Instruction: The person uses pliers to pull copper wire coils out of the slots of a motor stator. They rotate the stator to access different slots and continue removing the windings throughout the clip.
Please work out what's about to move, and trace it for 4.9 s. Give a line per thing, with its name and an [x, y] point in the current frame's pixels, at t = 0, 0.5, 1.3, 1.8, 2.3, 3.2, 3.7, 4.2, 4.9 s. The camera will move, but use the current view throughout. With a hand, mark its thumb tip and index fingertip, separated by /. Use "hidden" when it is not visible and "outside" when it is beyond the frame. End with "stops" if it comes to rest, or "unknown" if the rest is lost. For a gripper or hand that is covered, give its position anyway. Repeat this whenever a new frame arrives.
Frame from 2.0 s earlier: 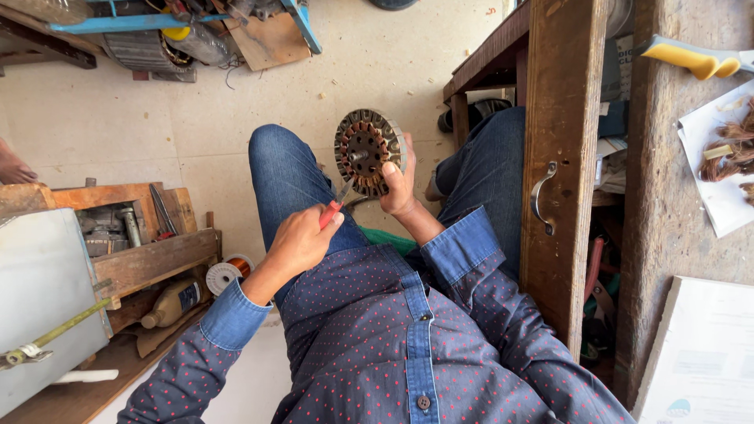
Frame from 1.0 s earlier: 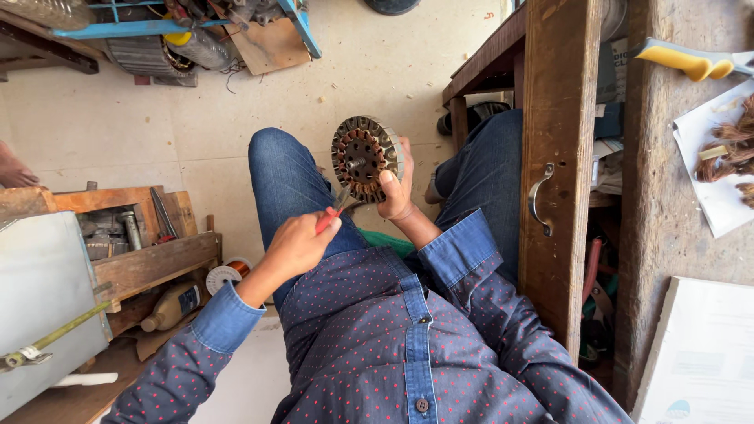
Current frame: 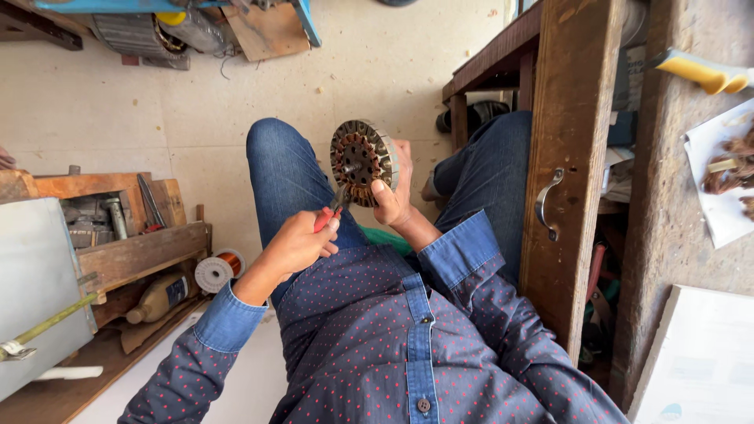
round motor stator with copper coils: [363, 163] [365, 162] [365, 156] [360, 158] [357, 159] [347, 162] [364, 156] [354, 167] [352, 172]
left hand: [337, 222]/[335, 233] [341, 232]/[329, 236] [340, 226]/[337, 230] [336, 220]/[334, 229] [329, 224]/[327, 232] [327, 224]/[329, 227] [330, 215]/[332, 216] [333, 236]/[332, 226] [346, 230]/[329, 241]
right hand: [375, 185]/[368, 148] [386, 178]/[371, 142] [387, 170]/[373, 138] [371, 175]/[365, 148] [373, 168]/[370, 144] [350, 175]/[361, 171] [373, 173]/[378, 143] [364, 188]/[356, 153] [359, 200]/[359, 171]

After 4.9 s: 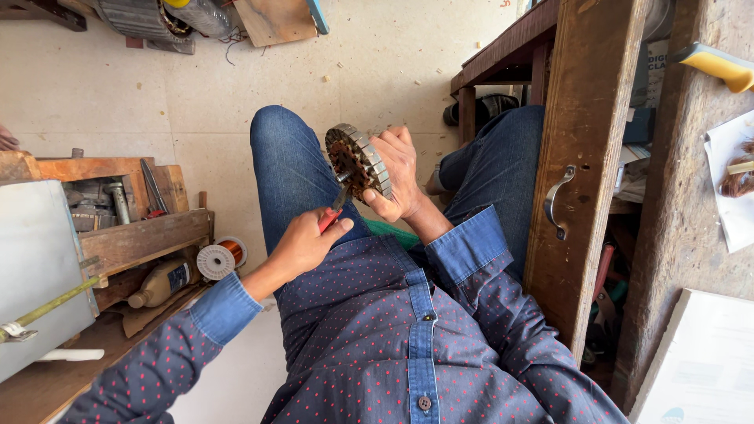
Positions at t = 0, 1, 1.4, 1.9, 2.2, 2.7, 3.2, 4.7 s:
round motor stator with copper coils: [357, 163] [379, 137] [383, 146] [379, 149] [378, 151] [380, 147] [382, 149] [388, 130]
red-handled pliers: [332, 213] [315, 197] [327, 216] [345, 220] [346, 214] [346, 205] [344, 207] [330, 199]
left hand: [349, 221]/[331, 232] [319, 211]/[313, 221] [326, 235]/[309, 247] [344, 237]/[337, 245] [347, 225]/[332, 245] [346, 217]/[337, 226] [345, 211]/[355, 213] [329, 206]/[338, 205]
right hand: [364, 192]/[364, 162] [416, 132]/[382, 108] [419, 150]/[377, 115] [410, 164]/[389, 124] [392, 177]/[387, 148] [380, 183]/[382, 146] [386, 184]/[383, 140] [432, 126]/[402, 110]

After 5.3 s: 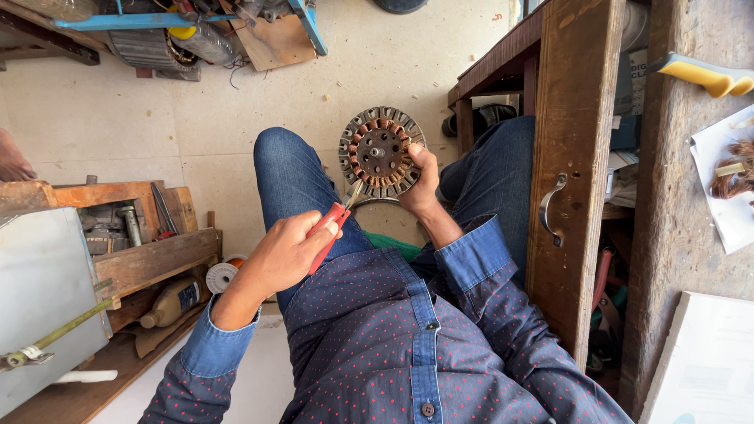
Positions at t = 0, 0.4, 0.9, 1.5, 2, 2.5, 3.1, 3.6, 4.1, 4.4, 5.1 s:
round motor stator with copper coils: [381, 152] [381, 154] [379, 158] [376, 160] [374, 158] [368, 165] [372, 167] [378, 160] [366, 169] stops
left hand: [332, 224]/[333, 237] [334, 228]/[328, 241] [346, 222]/[340, 238] [345, 219]/[332, 227] [335, 223]/[322, 237] [334, 227]/[329, 233] [344, 226]/[327, 236] [344, 221]/[336, 230] [338, 229]/[334, 219] [333, 230]/[334, 225] [335, 225]/[319, 238]
right hand: [417, 146]/[389, 132] [414, 152]/[389, 136] [407, 163]/[386, 137] [400, 165]/[376, 144] [401, 160]/[376, 140] [391, 169]/[372, 140] [397, 171]/[382, 144] [403, 167]/[381, 139] [381, 182]/[370, 159] [383, 168]/[366, 152] [384, 188]/[367, 154]

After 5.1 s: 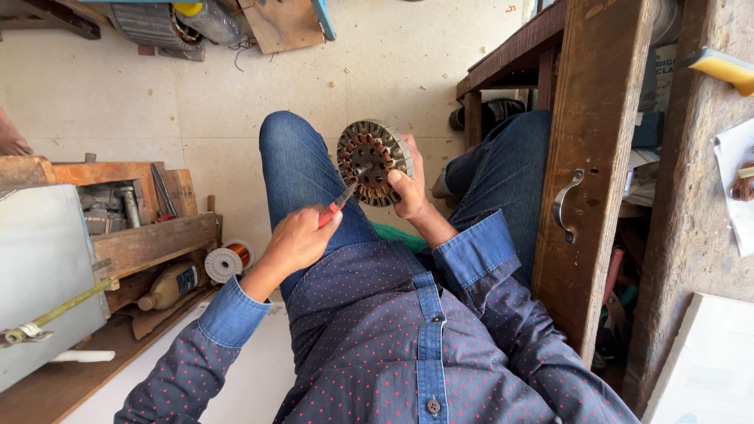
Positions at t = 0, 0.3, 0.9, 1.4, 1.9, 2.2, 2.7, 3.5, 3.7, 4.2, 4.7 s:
left hand: [340, 213]/[323, 226] [343, 223]/[319, 230] [350, 212]/[339, 216] [328, 214]/[321, 214] [351, 212]/[335, 222] [355, 209]/[335, 220] [341, 218]/[328, 217] [342, 216]/[326, 230] [339, 213]/[323, 225] [345, 220]/[334, 231] [351, 229]/[342, 233]
right hand: [393, 178]/[376, 142] [400, 182]/[378, 144] [395, 178]/[378, 143] [396, 154]/[380, 128] [397, 167]/[377, 136] [400, 164]/[384, 132] [392, 172]/[377, 144] [380, 174]/[381, 147] [390, 170]/[377, 139] [385, 175]/[370, 149] [389, 184]/[368, 151]

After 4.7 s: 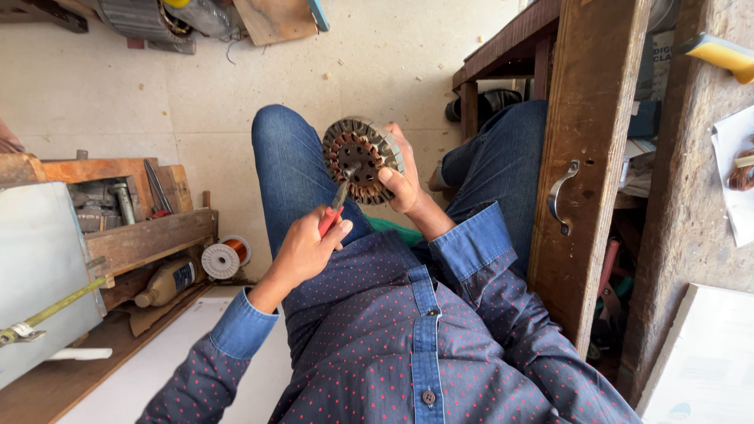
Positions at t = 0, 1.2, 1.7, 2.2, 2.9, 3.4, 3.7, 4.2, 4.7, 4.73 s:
round motor stator with copper coils: [362, 160] [373, 138] [379, 126] [386, 125] [379, 134] [383, 136] [372, 146] stops
red-handled pliers: [333, 212] [317, 158] [328, 149] [328, 206] [340, 200] [342, 198] [336, 205] [337, 203] [331, 199] [332, 198]
left hand: [347, 224]/[338, 228] [337, 153]/[333, 162] [347, 148]/[345, 153] [333, 215]/[335, 224] [341, 212]/[336, 224] [350, 208]/[336, 206] [351, 216]/[336, 226] [350, 204]/[337, 214] [338, 207]/[326, 214] [338, 208]/[326, 216]
right hand: [384, 178]/[362, 144] [415, 108]/[375, 109] [421, 112]/[386, 102] [429, 119]/[392, 102] [418, 127]/[388, 112] [420, 134]/[390, 113] [404, 148]/[376, 123] [403, 148]/[378, 123] [399, 140]/[370, 123] [399, 142]/[372, 122]

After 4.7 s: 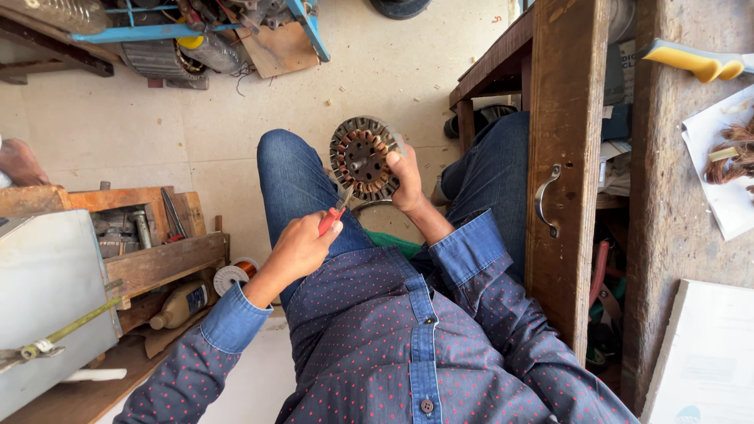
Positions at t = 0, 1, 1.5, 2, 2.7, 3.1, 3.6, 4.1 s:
right hand: [393, 158]/[368, 141] [393, 165]/[370, 144] [387, 175]/[367, 147] [386, 148]/[359, 140] [390, 156]/[365, 143] [386, 168]/[369, 147] [391, 159]/[371, 140] [372, 168]/[368, 158]

